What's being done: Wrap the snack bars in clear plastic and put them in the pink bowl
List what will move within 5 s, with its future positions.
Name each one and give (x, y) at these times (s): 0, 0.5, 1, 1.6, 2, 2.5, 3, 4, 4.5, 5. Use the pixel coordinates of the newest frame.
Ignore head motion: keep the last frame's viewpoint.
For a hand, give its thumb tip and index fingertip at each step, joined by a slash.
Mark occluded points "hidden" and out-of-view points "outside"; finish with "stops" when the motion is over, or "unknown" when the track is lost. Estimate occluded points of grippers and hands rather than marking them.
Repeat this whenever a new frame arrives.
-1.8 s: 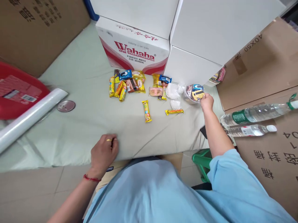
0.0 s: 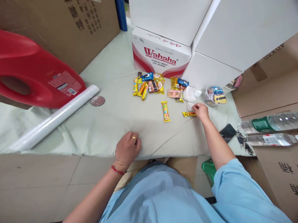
clear plastic wrap sheet: (191, 107) (165, 139) (160, 145) (153, 145) (159, 136) (155, 135) (148, 143) (151, 137) (152, 130) (156, 128)
left hand: (136, 138)/(139, 138) (162, 150)/(160, 137) (150, 136)/(148, 141) (144, 135)/(143, 140) (133, 128)/(131, 133) (134, 128)/(134, 133) (123, 128)/(129, 129) (131, 125)/(131, 130) (133, 112)/(126, 108) (144, 128)/(147, 119)
right hand: (193, 107)/(193, 108) (174, 137)/(174, 139) (175, 133)/(172, 136) (156, 145)/(158, 140) (184, 134)/(186, 133) (157, 148)/(156, 141) (157, 143)/(158, 144) (165, 129)/(167, 131) (171, 117)/(172, 120) (177, 118)/(178, 122)

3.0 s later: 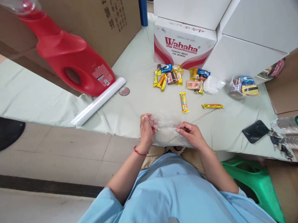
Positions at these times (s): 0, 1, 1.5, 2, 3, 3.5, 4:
clear plastic wrap sheet: (168, 129) (170, 124) (171, 119) (174, 118) (169, 119) (176, 119) (177, 120)
yellow snack bar with printed logo: (184, 102) (184, 102) (184, 102) (184, 102) (213, 96) (220, 100) (201, 105)
yellow and orange snack bar: (212, 106) (212, 106) (212, 106) (212, 106) (212, 106) (217, 100) (196, 105)
left hand: (146, 113)/(150, 116) (152, 112)/(152, 117) (153, 100)/(147, 97) (163, 116)/(166, 108) (159, 124)/(161, 114) (165, 120)/(166, 112) (163, 120)/(166, 111)
right hand: (176, 129)/(177, 132) (185, 117)/(186, 120) (189, 107)/(190, 111) (196, 109)/(197, 113) (210, 91)/(213, 94) (217, 104)/(219, 104) (194, 106)/(197, 109)

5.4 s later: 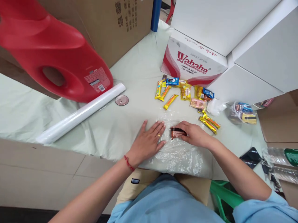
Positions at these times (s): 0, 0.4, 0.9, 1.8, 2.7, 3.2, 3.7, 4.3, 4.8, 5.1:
clear plastic wrap sheet: (179, 146) (179, 146) (179, 146) (179, 146) (176, 143) (175, 127) (179, 129) (180, 128) (174, 131) (174, 129)
blue cookie packet: (172, 81) (171, 83) (183, 129) (179, 133) (182, 135) (182, 135) (183, 133) (183, 133) (179, 135) (175, 135)
left hand: (166, 141)/(168, 127) (166, 140)/(167, 127) (166, 141)/(168, 127) (165, 140)/(168, 127) (165, 134)/(161, 138) (147, 136)/(150, 126) (185, 142)/(187, 135) (182, 141)/(186, 135) (174, 140)/(182, 140) (171, 129)/(168, 107)
right hand: (182, 138)/(173, 130) (174, 85)/(172, 80) (183, 121)/(180, 125) (177, 139)/(177, 125) (201, 148)/(196, 149) (196, 126)/(195, 128) (196, 118)/(195, 118) (184, 115)/(184, 115) (183, 141)/(178, 140) (180, 143)/(178, 145)

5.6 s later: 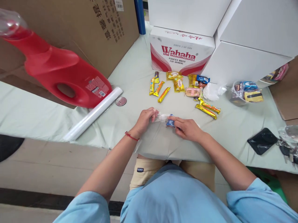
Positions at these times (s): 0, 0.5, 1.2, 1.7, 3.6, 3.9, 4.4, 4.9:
clear plastic wrap sheet: (165, 120) (167, 119) (185, 129) (177, 121) (261, 81) (246, 89) (244, 90) (250, 88)
brown snack packet: hidden hidden hidden hidden (261, 81) (246, 89) (244, 90) (250, 88)
left hand: (157, 112)/(154, 120) (158, 117)/(158, 115) (175, 129)/(181, 124) (176, 133)/(182, 124) (152, 136)/(154, 134) stops
right hand: (176, 129)/(173, 130) (173, 125)/(172, 126) (188, 123)/(188, 121) (181, 116)/(182, 117) (264, 79)/(259, 78) (255, 85)/(251, 83) (256, 82)/(256, 79) (228, 99)/(222, 98)

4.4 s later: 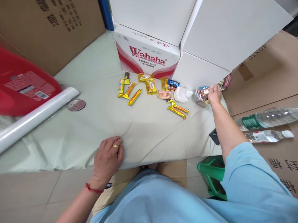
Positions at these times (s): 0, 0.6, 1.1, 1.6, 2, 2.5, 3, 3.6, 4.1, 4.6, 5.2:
clear plastic wrap sheet: (181, 95) (181, 95) (182, 95) (171, 128) (171, 133) (182, 132) (167, 129) (124, 139) (120, 140) (120, 139) (144, 137)
crumpled clear plastic piece: hidden hidden hidden hidden (150, 133) (152, 120) (155, 102) (159, 90) (161, 82) (188, 75) (179, 100)
crumpled clear plastic piece: hidden hidden hidden hidden (151, 136) (157, 113) (164, 85) (164, 85) (161, 81) (189, 73) (184, 89)
left hand: (120, 144)/(124, 140) (120, 145)/(125, 141) (120, 144)/(124, 141) (151, 136)/(146, 127) (158, 135)/(153, 126) unknown
right hand: (212, 88)/(213, 85) (194, 101)/(190, 100) (186, 99)/(185, 99) (176, 130)/(177, 129) (185, 133)/(187, 131) (193, 133)/(197, 135) (171, 137)/(172, 131) unknown

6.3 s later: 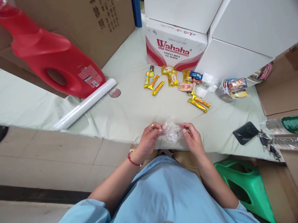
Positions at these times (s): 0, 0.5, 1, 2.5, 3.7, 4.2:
clear plastic wrap sheet: (171, 131) (167, 132) (171, 130) (170, 122) stops
left hand: (162, 131)/(160, 131) (153, 123)/(149, 125) (153, 123)/(149, 124) (160, 114)/(161, 111) (145, 130)/(148, 122) (141, 122)/(143, 114)
right hand: (182, 130)/(180, 126) (183, 126)/(182, 128) (195, 129)/(195, 127) (191, 108)/(193, 110) (210, 135)/(203, 134) (149, 148)/(142, 139)

